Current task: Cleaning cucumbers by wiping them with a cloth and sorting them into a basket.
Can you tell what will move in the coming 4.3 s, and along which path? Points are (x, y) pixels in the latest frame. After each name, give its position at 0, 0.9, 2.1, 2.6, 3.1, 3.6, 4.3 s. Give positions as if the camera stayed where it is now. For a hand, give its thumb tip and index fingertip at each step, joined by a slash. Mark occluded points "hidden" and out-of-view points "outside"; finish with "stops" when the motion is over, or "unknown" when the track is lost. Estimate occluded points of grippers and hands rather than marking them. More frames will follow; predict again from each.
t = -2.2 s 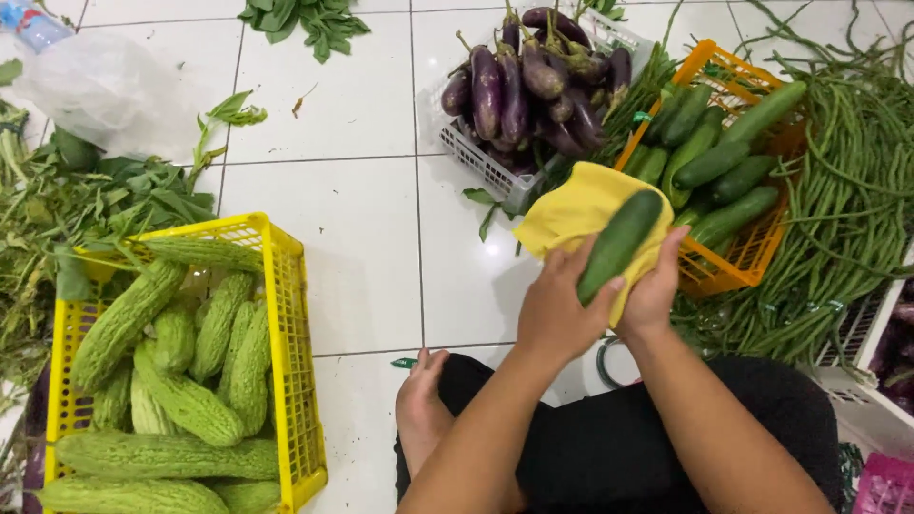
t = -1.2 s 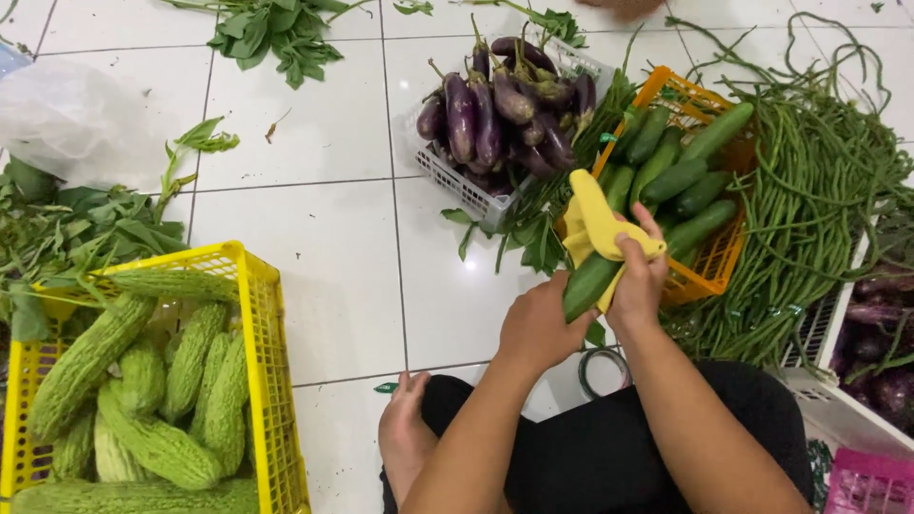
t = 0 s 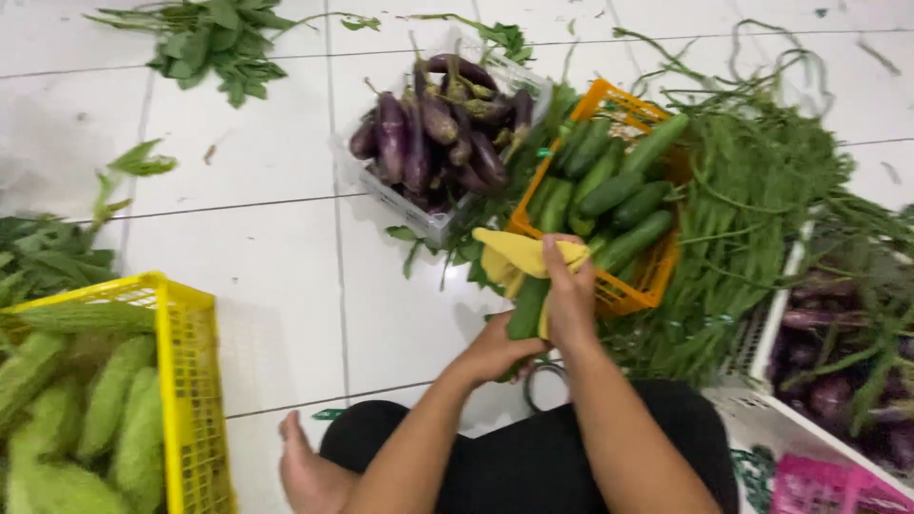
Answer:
green cucumber: (531, 303) (535, 351) (532, 340) (521, 306) (520, 306) (519, 311) (518, 314)
yellow cloth: (526, 257) (529, 294) (532, 281) (518, 258) (516, 257) (509, 259) (504, 267)
left hand: (543, 350)/(543, 345) (543, 391)/(543, 386) (542, 384)/(534, 374) (530, 347)/(522, 349) (537, 327)/(527, 329) (530, 346)/(518, 343) (533, 346)/(523, 358)
right hand: (550, 242)/(545, 246) (568, 275)/(556, 279) (609, 251)/(564, 279) (544, 255)/(542, 244) (584, 276)/(528, 261) (524, 268)/(529, 249) (515, 256)/(517, 253)

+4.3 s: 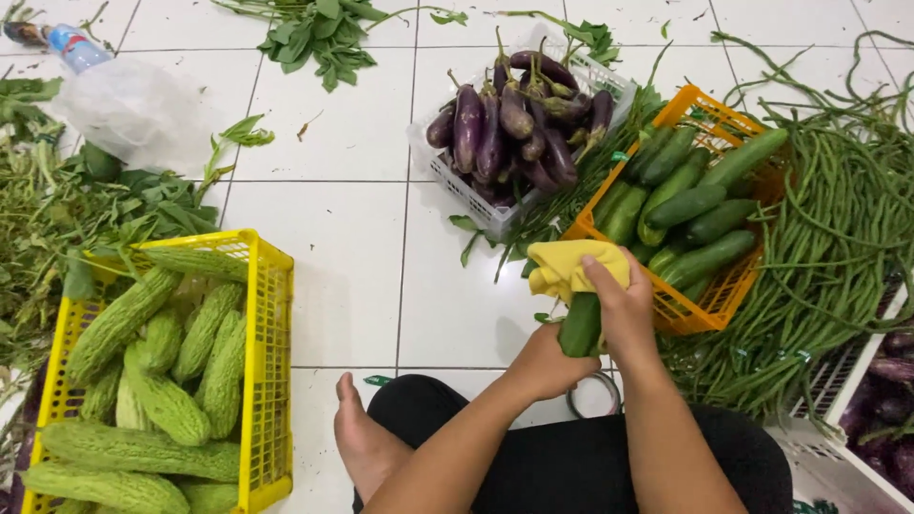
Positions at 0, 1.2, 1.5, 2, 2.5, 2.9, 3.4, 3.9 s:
green cucumber: (583, 317) (543, 268) (505, 265) (541, 263) (576, 272) (564, 269) (608, 318) (604, 318)
yellow cloth: (574, 267) (595, 259) (560, 280) (550, 326) (595, 282) (567, 300) (639, 263) (624, 262)
left hand: (595, 351)/(583, 362) (504, 257)/(490, 250) (490, 250)/(484, 242) (563, 292)/(524, 230) (566, 293)/(556, 275) (567, 294)/(544, 263) (586, 367)/(581, 349) (583, 356)/(575, 350)
right hand: (587, 258)/(590, 255) (620, 255)/(612, 253) (568, 268)/(565, 264) (603, 282)/(540, 270) (615, 266)/(581, 263) (600, 268)/(562, 256) (697, 269)/(666, 237) (655, 263)/(651, 245)

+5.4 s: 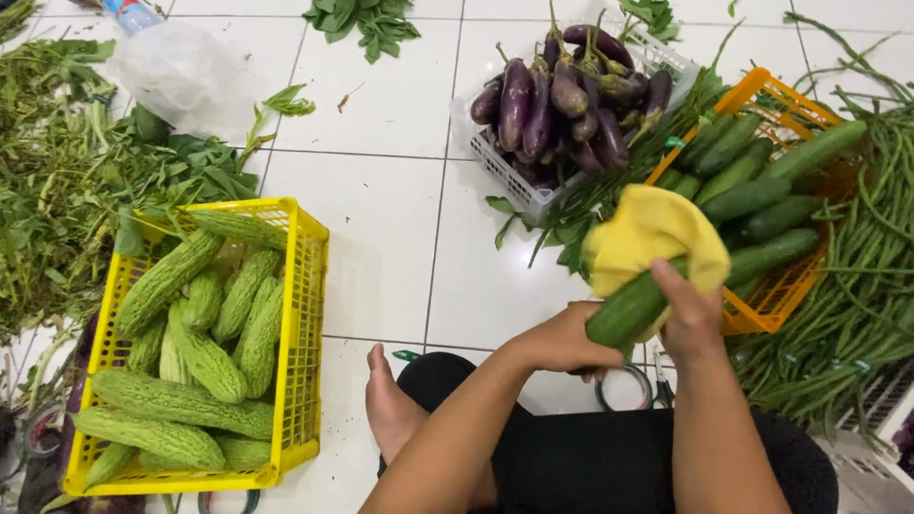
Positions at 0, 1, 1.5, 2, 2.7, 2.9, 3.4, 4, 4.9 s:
green cucumber: (637, 303) (629, 336) (617, 347) (613, 340) (641, 328) (650, 305) (580, 250) (605, 285) (649, 285)
yellow cloth: (653, 240) (679, 283) (677, 292) (669, 294) (661, 279) (675, 250) (645, 246) (634, 283) (695, 230)
left hand: (626, 361)/(617, 350) (641, 373)/(638, 361) (637, 389)/(626, 380) (616, 387)/(614, 377) (612, 376)/(609, 367) (627, 358)/(619, 329) (565, 244)/(551, 228) (624, 272)/(611, 232) (661, 307)/(632, 307)
right hand: (651, 257)/(666, 235) (762, 281)/(729, 264) (745, 292)/(722, 269) (730, 279)/(707, 275) (729, 273)/(698, 260) (720, 251)/(722, 248) (661, 244)/(657, 265) (647, 248)/(618, 263) (758, 242)/(717, 226)

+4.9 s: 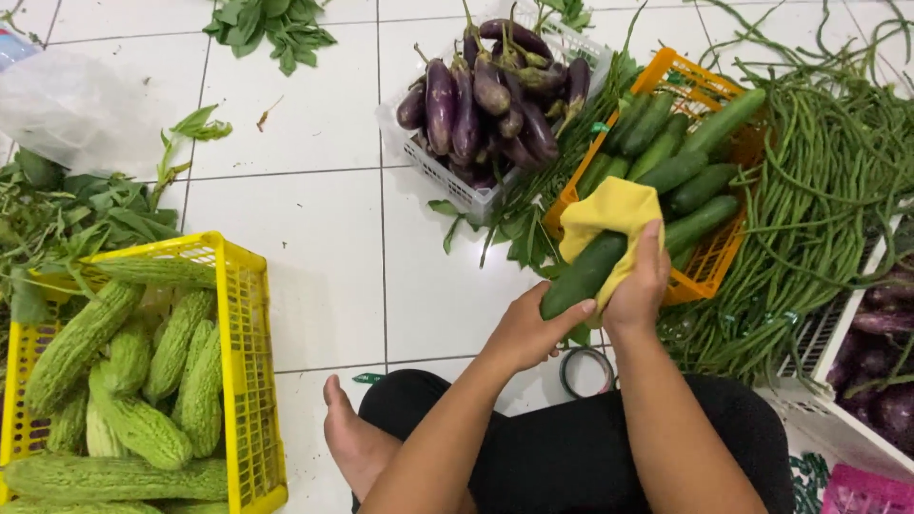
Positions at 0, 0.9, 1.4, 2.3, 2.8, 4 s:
green cucumber: (584, 276) (537, 216) (592, 274) (701, 185) (747, 215) (747, 215)
yellow cloth: (611, 223) (548, 264) (592, 330) (536, 286) (607, 347) outside
left hand: (590, 300)/(566, 302) (539, 286)/(528, 261) (569, 336)/(565, 298) (520, 313)/(497, 249) (587, 323)/(578, 296) outside
right hand: (665, 228)/(630, 217) (578, 251)/(597, 216) (628, 304)/(638, 294) (719, 229)/(785, 177) (637, 365)/(618, 314) outside

